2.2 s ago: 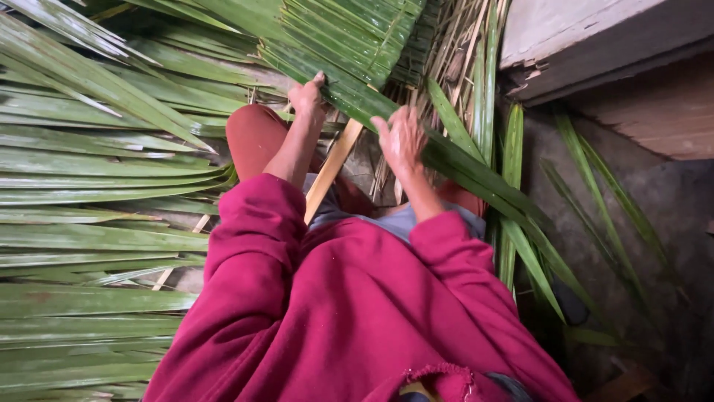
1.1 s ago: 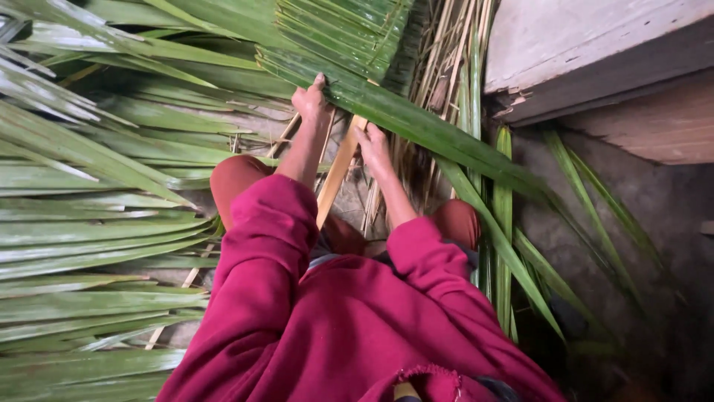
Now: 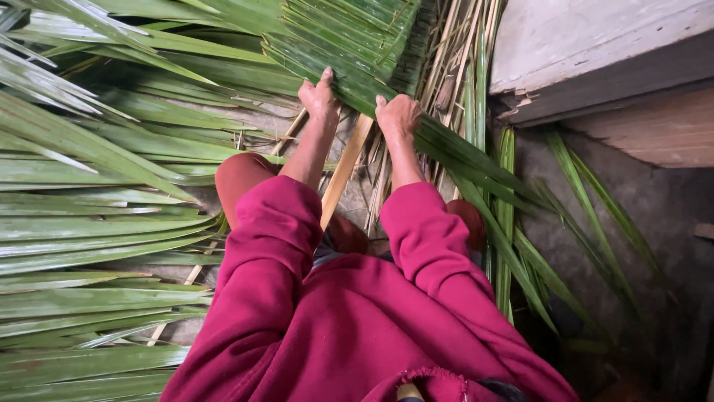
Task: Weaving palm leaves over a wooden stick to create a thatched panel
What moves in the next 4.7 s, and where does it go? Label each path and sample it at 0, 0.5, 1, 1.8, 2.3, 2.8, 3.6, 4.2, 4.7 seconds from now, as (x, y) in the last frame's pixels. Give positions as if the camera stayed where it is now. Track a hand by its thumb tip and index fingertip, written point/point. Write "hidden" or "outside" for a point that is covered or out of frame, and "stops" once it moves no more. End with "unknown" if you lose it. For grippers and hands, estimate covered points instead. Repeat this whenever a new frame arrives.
long green palm leaf: (374, 98) (369, 97) (369, 101) (371, 103) (376, 99) (353, 90) (329, 83) (324, 78) (314, 87)
left hand: (328, 73)/(324, 78) (330, 72)/(326, 79) (335, 75)/(329, 80) (367, 95)/(357, 104) (371, 85)/(361, 95) (372, 95)/(354, 107) (327, 68)/(324, 79) (313, 51)/(315, 66) (324, 74)/(312, 92)
right hand: (380, 98)/(393, 112) (374, 87)/(387, 110) (372, 95)/(390, 107) (376, 93)/(391, 105) (379, 88)/(395, 100) (369, 86)/(381, 94) (372, 89)/(372, 91) (374, 91)/(374, 96) (386, 83)/(386, 95)

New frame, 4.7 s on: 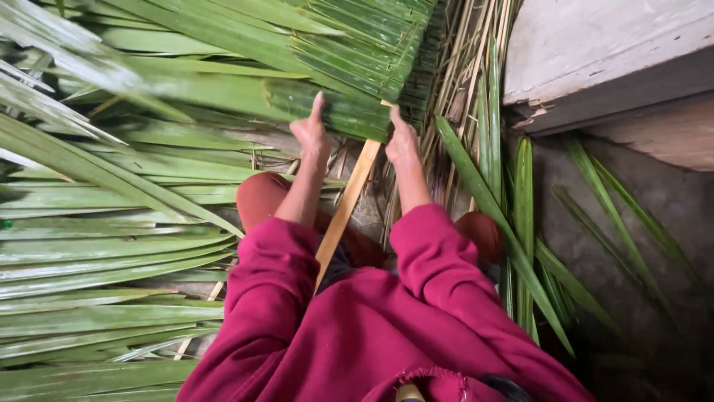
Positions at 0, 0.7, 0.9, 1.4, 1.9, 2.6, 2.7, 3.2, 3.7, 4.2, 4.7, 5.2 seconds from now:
long green palm leaf: (318, 107) (312, 126) (312, 123) (313, 117) (306, 117) (307, 125) (306, 126) (310, 127) (311, 108) (316, 98) (311, 77) (309, 71)
left hand: (326, 95)/(317, 112) (323, 106)/(323, 128) (323, 107)/(325, 126) (321, 102)/(322, 124) (319, 105)/(321, 120) (318, 112)/(322, 130) (318, 112)/(321, 131) (315, 109)/(322, 129) (322, 90)/(325, 111) (320, 80)/(322, 102) (317, 67)/(317, 99) (318, 61)/(308, 91)
right hand: (387, 99)/(388, 109) (398, 112)/(400, 107) (401, 109)/(403, 104) (397, 106)/(401, 105) (386, 103)/(401, 91) (396, 105)/(392, 89) (398, 108)/(396, 90) (394, 119)/(388, 120) (395, 108)/(391, 110) (391, 102)/(385, 108) (387, 93)/(404, 100) (381, 89)/(374, 89)

